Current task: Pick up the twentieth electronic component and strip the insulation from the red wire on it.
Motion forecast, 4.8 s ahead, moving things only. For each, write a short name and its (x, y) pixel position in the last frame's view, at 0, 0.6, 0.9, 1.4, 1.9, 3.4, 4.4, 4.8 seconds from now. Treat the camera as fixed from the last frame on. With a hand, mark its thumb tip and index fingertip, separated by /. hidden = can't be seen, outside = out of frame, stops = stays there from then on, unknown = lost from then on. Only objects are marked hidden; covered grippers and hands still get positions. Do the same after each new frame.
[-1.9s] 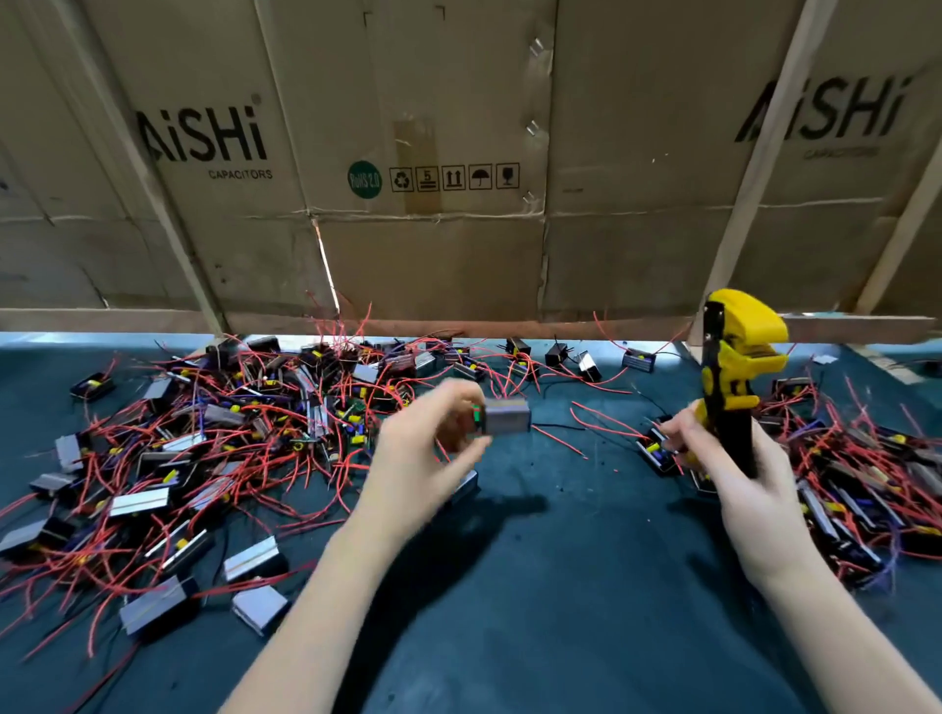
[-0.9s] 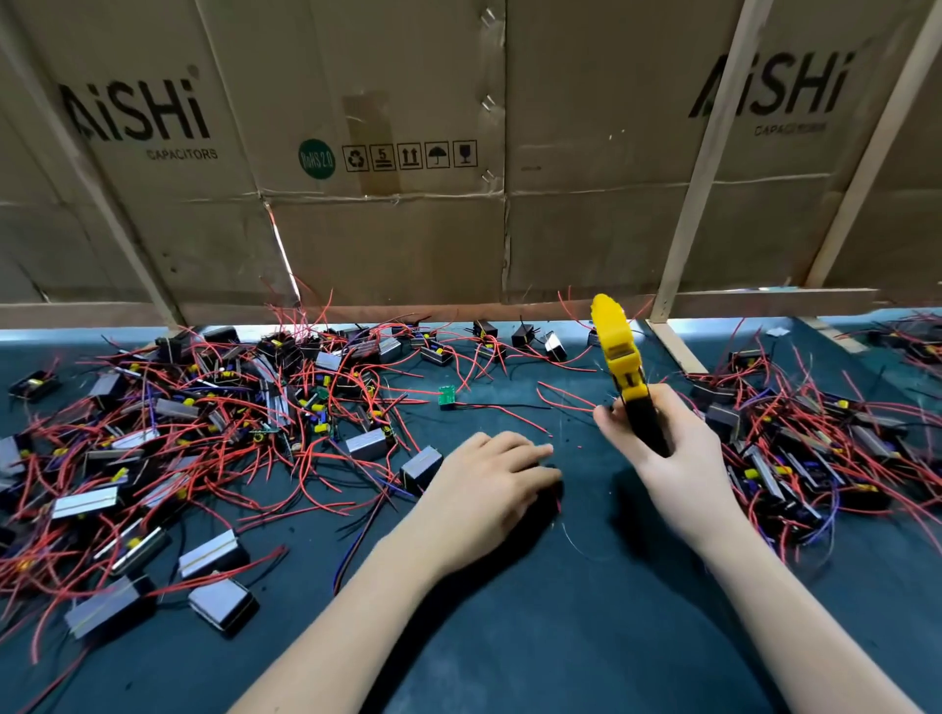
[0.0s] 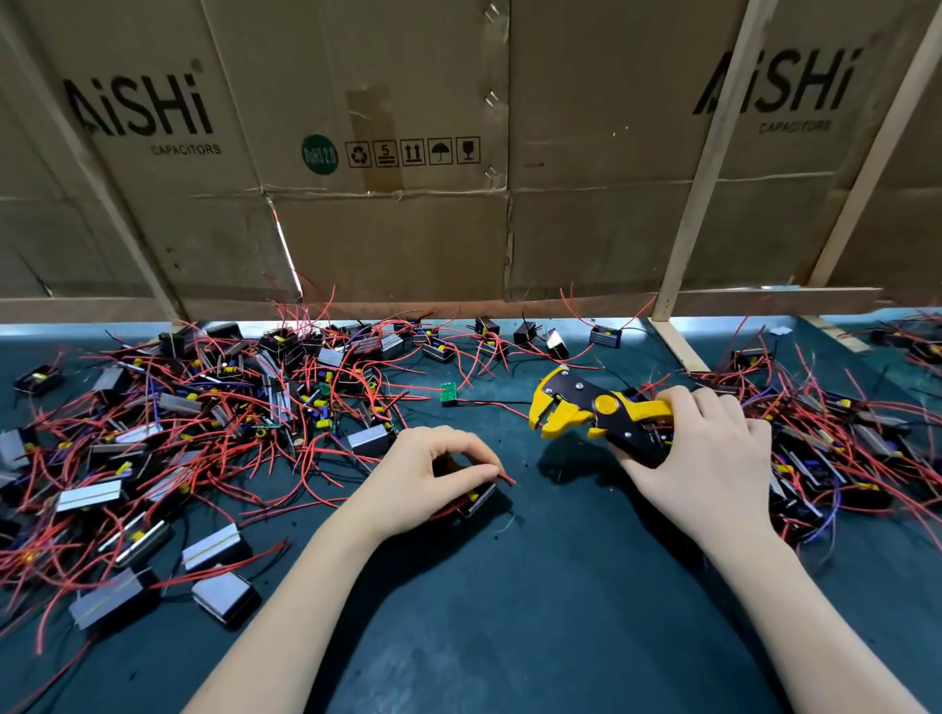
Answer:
yellow and black wire stripper: (596, 412) (570, 427) (556, 441) (565, 424) (565, 420) (587, 415) (563, 426) (560, 427)
black and silver component with red wires: (477, 498) (512, 495) (500, 492) (478, 503) (474, 509) (470, 510) (498, 509) (496, 514)
left hand: (493, 469)/(498, 475) (489, 453)/(491, 461) (475, 435)/(480, 444) (497, 442)/(497, 458) (490, 445)/(491, 463) (486, 480)/(502, 482) (500, 443)/(494, 449) (499, 448)/(492, 451)
right hand: (610, 438)/(670, 414) (581, 455)/(636, 420) (581, 458)/(627, 425) (594, 448)/(640, 421) (586, 444)/(636, 423) (600, 440)/(659, 418) (574, 456)/(628, 437) (576, 458)/(624, 444)

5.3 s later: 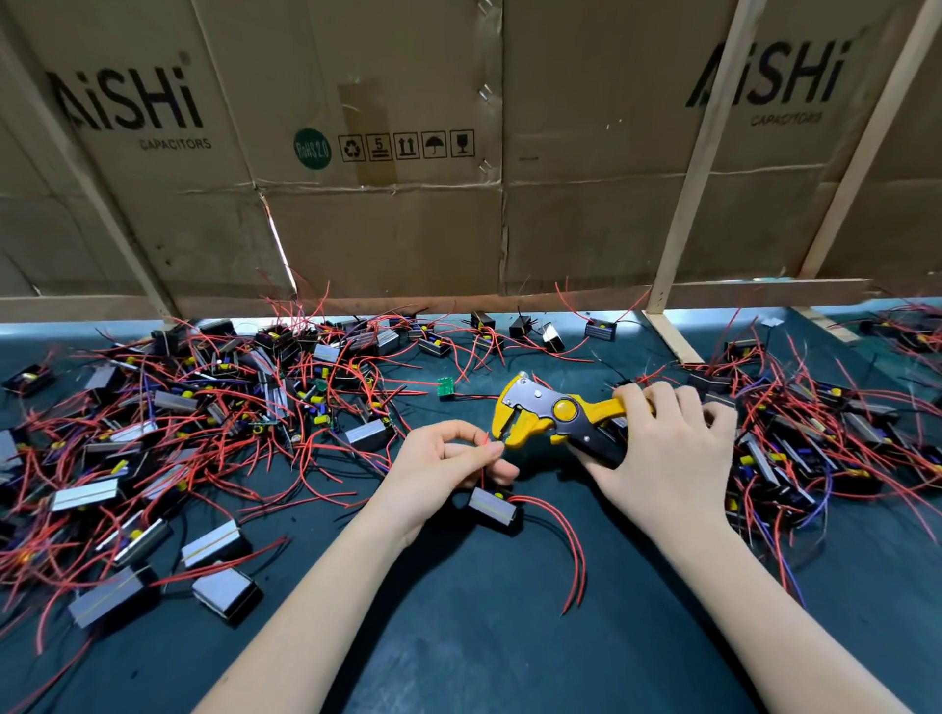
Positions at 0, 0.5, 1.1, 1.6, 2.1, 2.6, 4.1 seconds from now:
yellow and black wire stripper: (559, 415) (665, 347) (659, 356) (629, 370) (633, 359) (664, 347) (638, 357)
black and silver component with red wires: (493, 508) (580, 472) (630, 464) stops
left hand: (499, 445)/(490, 450) (546, 444)/(544, 424) (300, 385)/(291, 366) (158, 424)/(145, 399) (210, 431)/(181, 404) (233, 418)/(217, 400) (511, 452)/(519, 433)
right hand: (575, 436)/(632, 411) (652, 375)/(713, 367) (631, 411)/(597, 425) (613, 407)/(644, 396) (608, 409)/(627, 394) (635, 388)/(649, 387) (615, 397)/(642, 388)

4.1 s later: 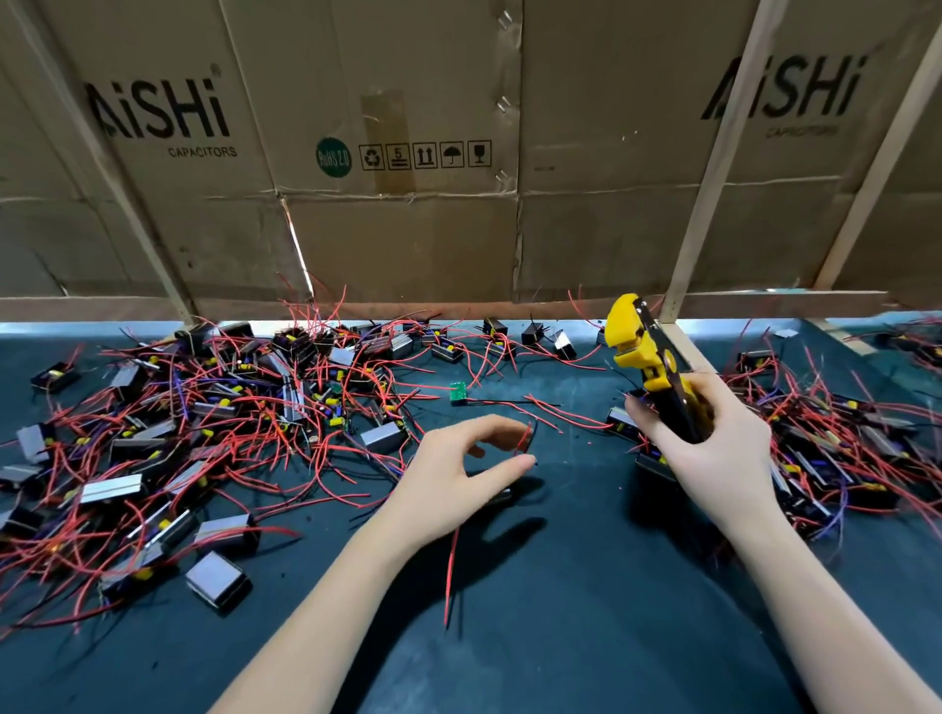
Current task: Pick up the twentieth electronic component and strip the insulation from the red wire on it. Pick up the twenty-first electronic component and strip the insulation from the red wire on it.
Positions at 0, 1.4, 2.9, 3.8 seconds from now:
yellow and black wire stripper: (652, 365) (577, 422) (589, 420) (577, 431)
black and silver component with red wires: (496, 489) hidden (473, 505) (480, 507)
left hand: (524, 457)/(532, 438) (502, 455)/(497, 488) (513, 464)/(522, 462) (505, 440)/(508, 450)
right hand: (629, 404)/(655, 397) (587, 454)/(637, 428) (593, 456)/(644, 423) (586, 465)/(630, 426)

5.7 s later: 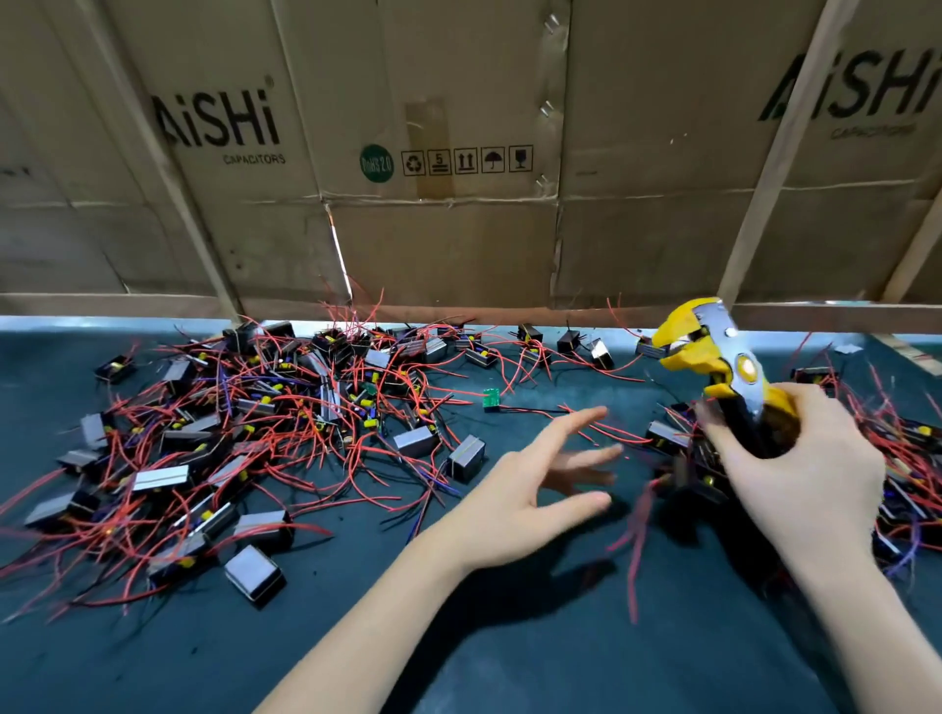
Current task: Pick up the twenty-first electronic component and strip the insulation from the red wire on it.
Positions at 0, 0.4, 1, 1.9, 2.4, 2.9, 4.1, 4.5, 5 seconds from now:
yellow and black wire stripper: (732, 368) (789, 356) (726, 393) (703, 388) (712, 392) (694, 396) (675, 404) (678, 402) (672, 408)
black and silver component with red wires: (687, 478) (708, 476) hidden hidden hidden hidden hidden hidden hidden
black and silver component with red wires: hidden hidden hidden (299, 355) (509, 351) (565, 497) (416, 429) hidden hidden
black and silver component with red and blue wires: (467, 458) (467, 458) (467, 458) (467, 458) (467, 458) (467, 458) (467, 458) (442, 442) (403, 441)
left hand: (596, 499)/(598, 431) (392, 391)/(399, 362) (281, 402)/(254, 395) (303, 368)/(275, 369) (510, 392)/(499, 368) (587, 470)/(574, 460) (423, 432)/(408, 414) (459, 443)/(438, 419) (392, 423)/(373, 386)
right hand: (708, 398)/(762, 405) (739, 387)/(730, 399) (691, 410)/(674, 444) (674, 414)/(660, 449) (681, 415)/(663, 442) (666, 421)/(655, 444) (654, 434)/(648, 451) stops

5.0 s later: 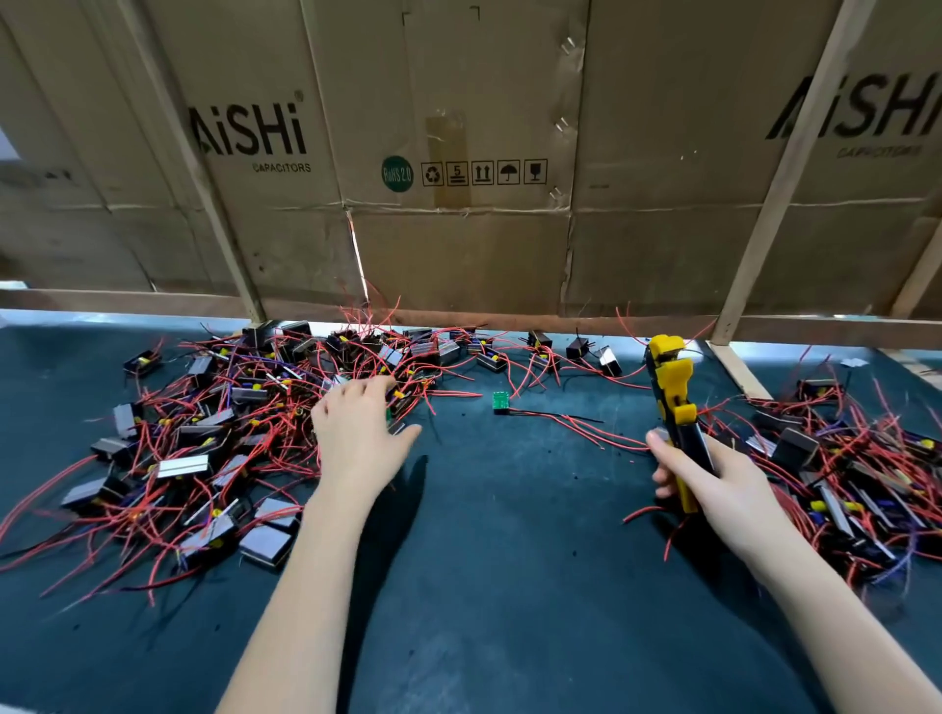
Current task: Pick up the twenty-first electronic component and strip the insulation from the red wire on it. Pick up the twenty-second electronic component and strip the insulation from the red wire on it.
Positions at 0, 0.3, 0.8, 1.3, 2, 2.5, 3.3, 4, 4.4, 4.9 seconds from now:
yellow and black wire stripper: (676, 412) (674, 410) (673, 410) (671, 411) (640, 410) (642, 421) (647, 421) (620, 428) stops
black and silver component with red wires: hidden hidden hidden (324, 465) (528, 560) (526, 547) (520, 531) (530, 545) stops
black and silver component with red and blue wires: (416, 439) (394, 438) stops
silver-topped black component: (266, 546) (278, 548) (344, 494) (347, 511) stops
ribbed silver and black component with red wires: (280, 515) (285, 519) (344, 470) (351, 484) stops
left hand: (406, 421)/(389, 385) (262, 591)/(245, 519) (327, 489)/(314, 472) (330, 394)/(347, 394) (533, 444)/(534, 449) (462, 478)/(525, 438) (564, 491)/(567, 491) (546, 463)/(548, 485) (540, 456)/(544, 482) (536, 456)/(543, 482)
right hand: (658, 438)/(651, 457) (655, 436)/(648, 454) (649, 435)/(650, 457) (644, 438)/(649, 459) (641, 449)/(689, 444) (648, 461)/(703, 441) (652, 454)/(705, 433) (635, 468)/(683, 439) (633, 470)/(679, 444) (630, 475)/(676, 456)

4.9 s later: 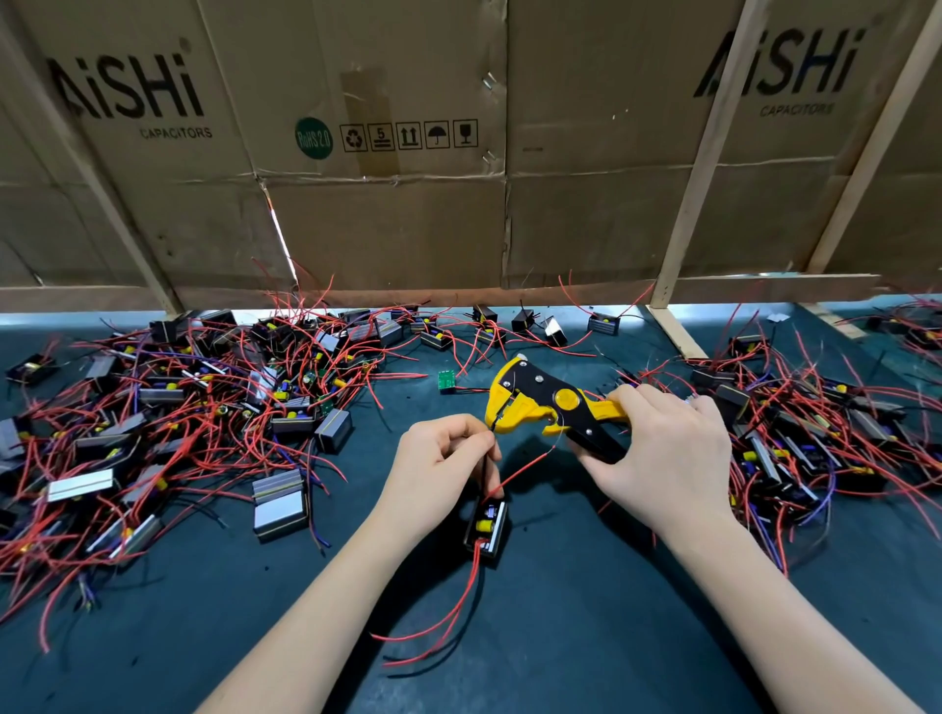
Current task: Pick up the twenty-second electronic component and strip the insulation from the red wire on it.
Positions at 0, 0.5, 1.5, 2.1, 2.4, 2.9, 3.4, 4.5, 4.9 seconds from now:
yellow and black wire stripper: (559, 403) (559, 400) (573, 401) (555, 411) (563, 409) (559, 409) (567, 399) (792, 315) (612, 364)
black and silver component with red wires: (486, 526) (481, 527) (454, 537) (457, 501) (456, 505) (453, 507) (454, 507) (657, 416) hidden
left hand: (482, 435)/(490, 461) (487, 439)/(491, 465) (513, 491)/(506, 495) (487, 430)/(489, 435) (480, 430)/(480, 436) (485, 435)/(482, 444) (486, 437)/(484, 444) (595, 340)/(587, 305) (282, 383)/(296, 376)
right hand: (577, 445)/(620, 422) (575, 430)/(628, 406) (593, 430)/(644, 408) (582, 448)/(625, 417) (576, 442)/(624, 417) (575, 450)/(616, 422) (566, 434)/(623, 408) (735, 333)/(761, 340) (584, 414)/(573, 433)

